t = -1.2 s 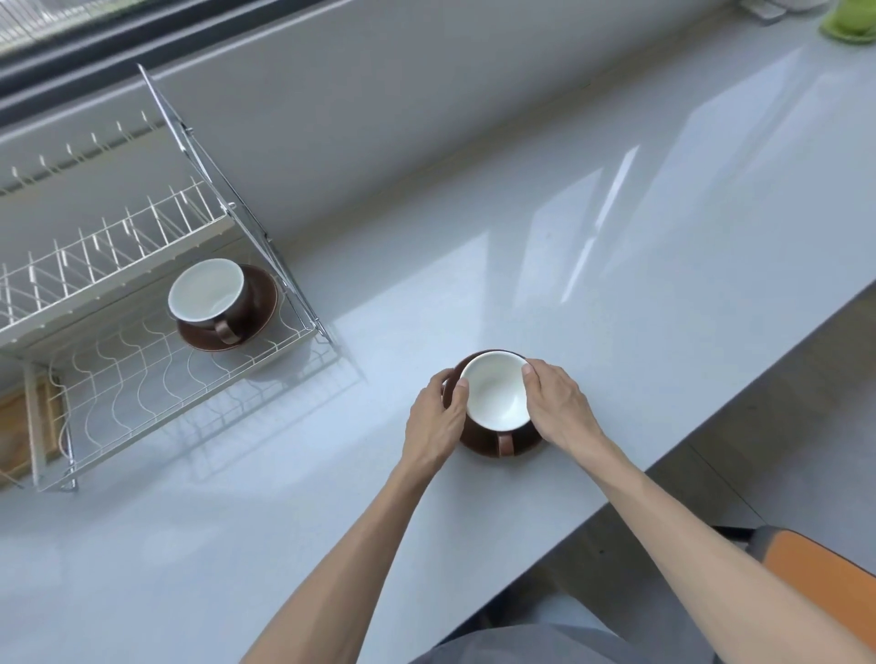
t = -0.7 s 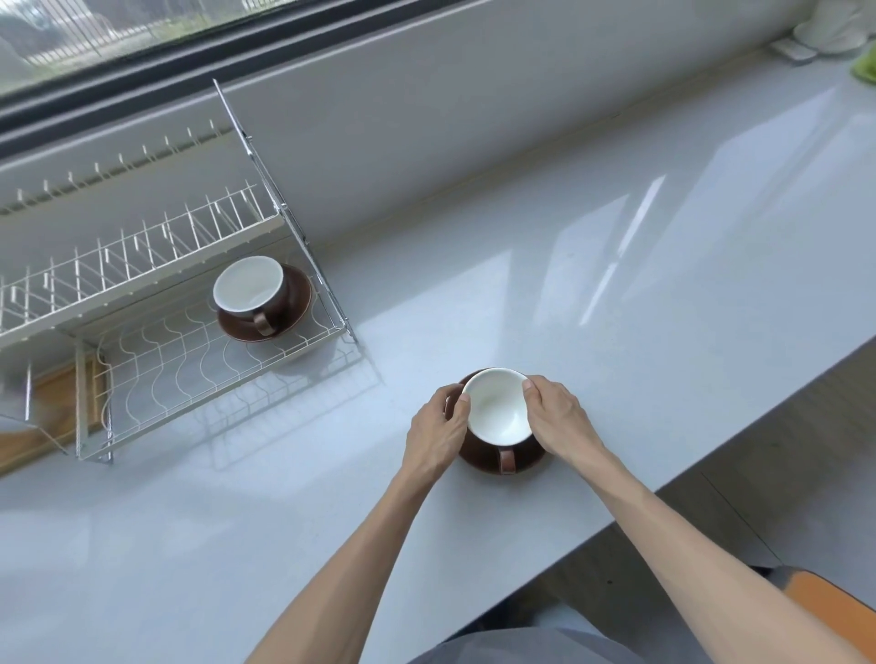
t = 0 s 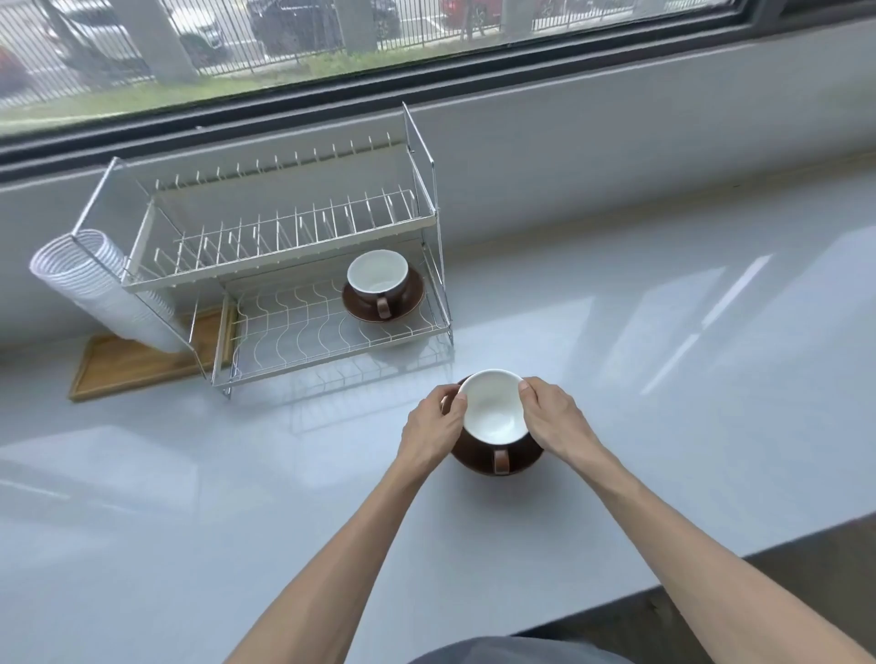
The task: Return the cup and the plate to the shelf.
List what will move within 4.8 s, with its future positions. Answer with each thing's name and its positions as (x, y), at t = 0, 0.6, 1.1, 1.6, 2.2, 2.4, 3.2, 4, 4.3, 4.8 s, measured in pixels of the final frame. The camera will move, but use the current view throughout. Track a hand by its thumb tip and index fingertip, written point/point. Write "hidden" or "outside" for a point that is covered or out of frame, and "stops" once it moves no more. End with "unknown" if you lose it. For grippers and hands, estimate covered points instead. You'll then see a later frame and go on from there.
brown cup with saucer: (495, 422) (389, 400) (325, 362) (277, 325) (275, 320) (275, 318) stops
left hand: (467, 391)/(467, 388) (344, 380)/(361, 373) (287, 345)/(301, 338) (244, 302)/(256, 301) (250, 296)/(246, 307) (250, 296)/(242, 309) (244, 304)/(244, 301) (346, 285)/(339, 272) (357, 277)/(346, 285) (354, 279)/(351, 286)
right hand: (526, 379)/(521, 403) (416, 353)/(421, 382) (339, 312)/(349, 343) (282, 277)/(294, 296) (275, 272)/(284, 285) (270, 270)/(279, 279) (293, 293)/(307, 289) (368, 276)/(378, 262) (379, 260)/(388, 258) (402, 276)/(402, 258)

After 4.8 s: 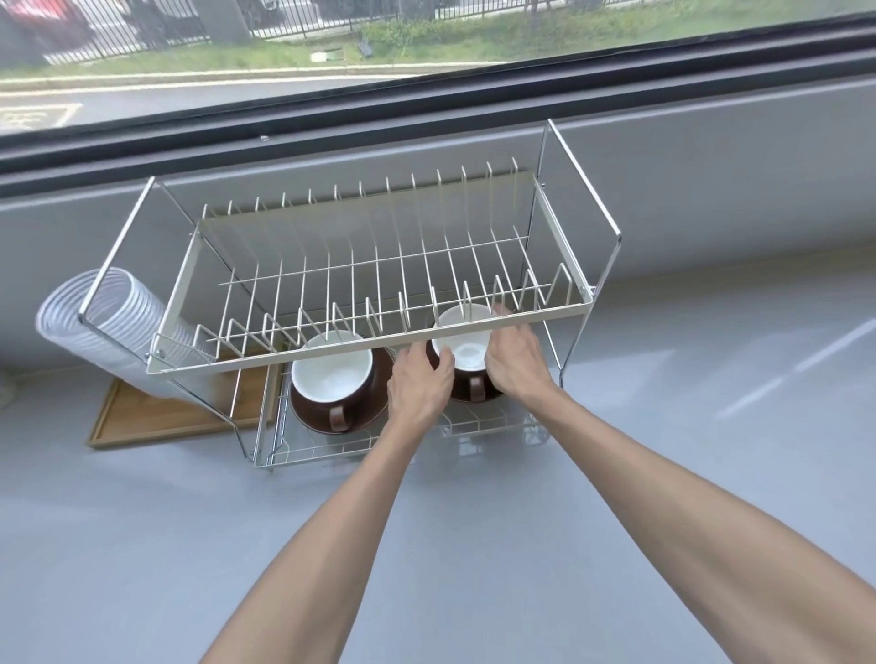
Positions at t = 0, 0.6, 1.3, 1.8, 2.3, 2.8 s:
left hand: (444, 348)/(435, 349) (437, 351)/(424, 345) (305, 371)/(314, 354) (312, 381)/(295, 357) (296, 378)/(300, 357) (311, 389)/(308, 379)
right hand: (505, 345)/(500, 315) (492, 334)/(502, 338) (369, 361)/(374, 350) (360, 353)/(378, 361) (373, 353)/(378, 362) (373, 367)/(388, 366)

